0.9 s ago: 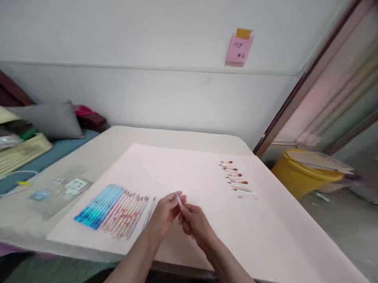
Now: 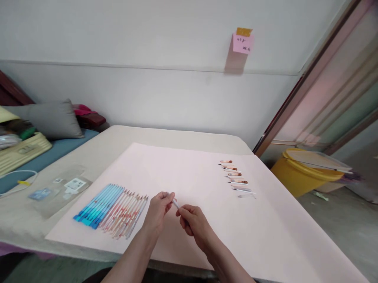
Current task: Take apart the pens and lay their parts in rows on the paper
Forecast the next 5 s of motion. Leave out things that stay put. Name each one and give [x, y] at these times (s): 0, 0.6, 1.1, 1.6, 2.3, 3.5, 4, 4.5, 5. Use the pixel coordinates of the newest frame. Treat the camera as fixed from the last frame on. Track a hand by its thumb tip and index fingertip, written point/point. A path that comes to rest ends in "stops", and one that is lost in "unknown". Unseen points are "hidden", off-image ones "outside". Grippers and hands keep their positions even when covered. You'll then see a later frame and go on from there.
white pen: [177, 205] [179, 201] [178, 203] [176, 202] [172, 200] [183, 199] [179, 202] [184, 210] [184, 206]
translucent pen cap: [172, 198] [174, 195] [171, 195] [167, 194] [159, 194] [162, 195] [176, 201] [182, 209] [179, 208]
left hand: [173, 192]/[173, 197] [176, 195]/[177, 191] [175, 195]/[173, 194] [171, 191]/[167, 196] [160, 189]/[157, 191] [164, 191]/[162, 193] [181, 201]/[180, 201] [185, 207]/[184, 206] [192, 214]/[190, 212]
right hand: [181, 210]/[179, 215] [183, 207]/[182, 212] [182, 209]/[181, 213] [181, 209]/[180, 213] [186, 206]/[184, 208] [194, 205]/[194, 205] [186, 206]/[187, 211] [191, 203]/[186, 200] [184, 207]/[186, 215]

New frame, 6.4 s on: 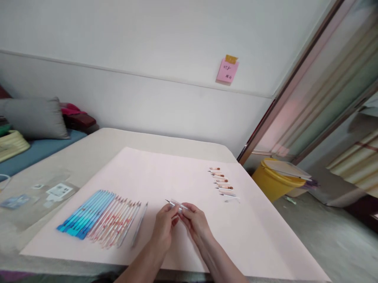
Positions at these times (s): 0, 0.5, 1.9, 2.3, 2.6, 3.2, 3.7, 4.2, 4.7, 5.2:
white pen: [177, 204] [234, 210] [237, 208] stops
translucent pen cap: [178, 208] [232, 214] [237, 211] stops
white pen: [140, 224] [140, 224] [140, 224] [140, 224] [140, 224] [162, 223] [167, 213] [168, 213] [175, 213] [172, 209]
translucent pen cap: [145, 210] [145, 210] [145, 210] [145, 210] [145, 210] [154, 207] [162, 204] [164, 202] [167, 200] [163, 202]
left hand: [178, 205]/[178, 205] [180, 206]/[179, 208] [181, 208]/[180, 207] [176, 213]/[175, 209] [174, 208]/[174, 208] [158, 213]/[161, 208] [163, 204]/[163, 201] [162, 202]/[158, 198] [169, 200]/[168, 198] [169, 200]/[165, 205]
right hand: [182, 209]/[183, 204] [239, 212]/[239, 208] [204, 209]/[200, 209] [178, 212]/[174, 212] [181, 209]/[178, 210] [176, 216]/[172, 214] [174, 224]/[168, 218] [173, 226]/[168, 213] [174, 212]/[172, 220] [172, 214]/[175, 223]

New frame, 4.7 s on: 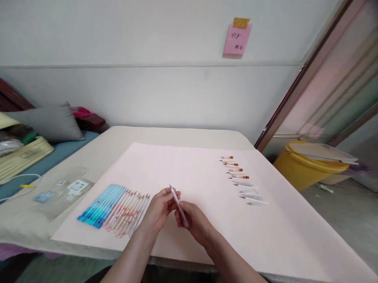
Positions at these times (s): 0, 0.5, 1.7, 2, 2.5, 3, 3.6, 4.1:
white pen: [180, 207] [176, 202] [178, 201] stops
left hand: [175, 193]/[174, 190] [174, 192]/[171, 198] [173, 190]/[172, 190] [175, 192]/[174, 192] [174, 191]/[174, 189] stops

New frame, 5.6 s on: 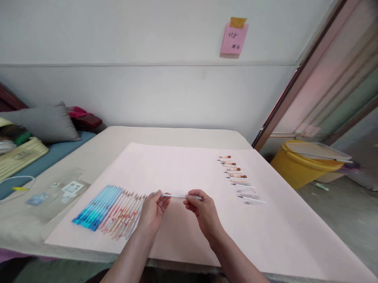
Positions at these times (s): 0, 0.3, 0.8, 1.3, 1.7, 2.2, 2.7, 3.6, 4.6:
translucent pen cap: [162, 196] [162, 195] [165, 195] [163, 195] [157, 194] [173, 200] [175, 201] [179, 203] [179, 201]
left hand: [163, 191]/[161, 192] [166, 192]/[164, 193] [168, 192]/[167, 193] [166, 191]/[164, 192] [161, 191]/[160, 192] [176, 197]/[175, 196] [174, 196]/[172, 196] [179, 199]/[178, 199] [175, 195]/[175, 197]
right hand: [189, 195]/[190, 194] [183, 201]/[186, 198] [188, 196]/[187, 194] [194, 190]/[193, 192] [198, 188]/[197, 190] [197, 189]/[194, 191] [191, 192]/[187, 194] [189, 195]/[186, 196] [188, 194]/[186, 195]

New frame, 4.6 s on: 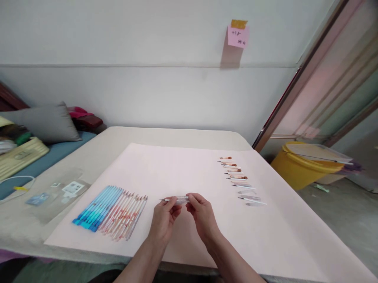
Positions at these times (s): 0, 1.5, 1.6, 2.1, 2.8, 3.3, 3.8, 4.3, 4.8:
white pen: [177, 198] [261, 214] stops
translucent pen cap: [180, 202] [260, 218] [260, 218] [259, 217] [259, 213] stops
white pen: [137, 218] [137, 218] [137, 218] [137, 218] [137, 218] [149, 197] [161, 214] [175, 198] [175, 199]
translucent pen cap: hidden hidden hidden hidden [138, 207] [152, 203] [165, 200] [171, 191] [169, 192]
left hand: [176, 196]/[176, 198] [186, 203]/[185, 205] [187, 203]/[185, 204] [185, 203]/[184, 204] [176, 200]/[178, 201] [147, 203]/[148, 204] [162, 207]/[165, 197] [174, 192]/[174, 190] [173, 193]/[173, 191]
right hand: [190, 195]/[187, 197] [271, 217]/[266, 214] [269, 216]/[264, 211] [276, 218]/[269, 208] [183, 205]/[179, 201] [187, 204]/[182, 203] [184, 207]/[179, 206] [181, 200]/[179, 210] [180, 203]/[183, 215]

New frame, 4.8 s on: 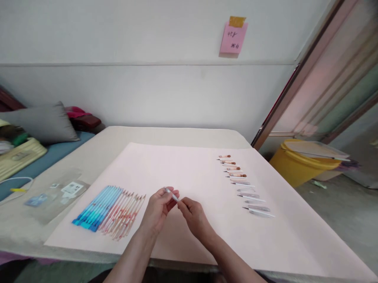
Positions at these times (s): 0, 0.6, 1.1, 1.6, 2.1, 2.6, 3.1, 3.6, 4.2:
translucent pen cap: [168, 191] [171, 191] [167, 191] [169, 190] [167, 190] [160, 189] [153, 189] [172, 197] [169, 197]
left hand: [172, 192]/[173, 189] [172, 191]/[172, 186] [171, 190]/[172, 191] [173, 191]/[173, 189] [172, 190]/[172, 188] [163, 188]/[162, 189] [156, 187]/[154, 188] [177, 197]/[176, 196] [173, 196]/[171, 195]

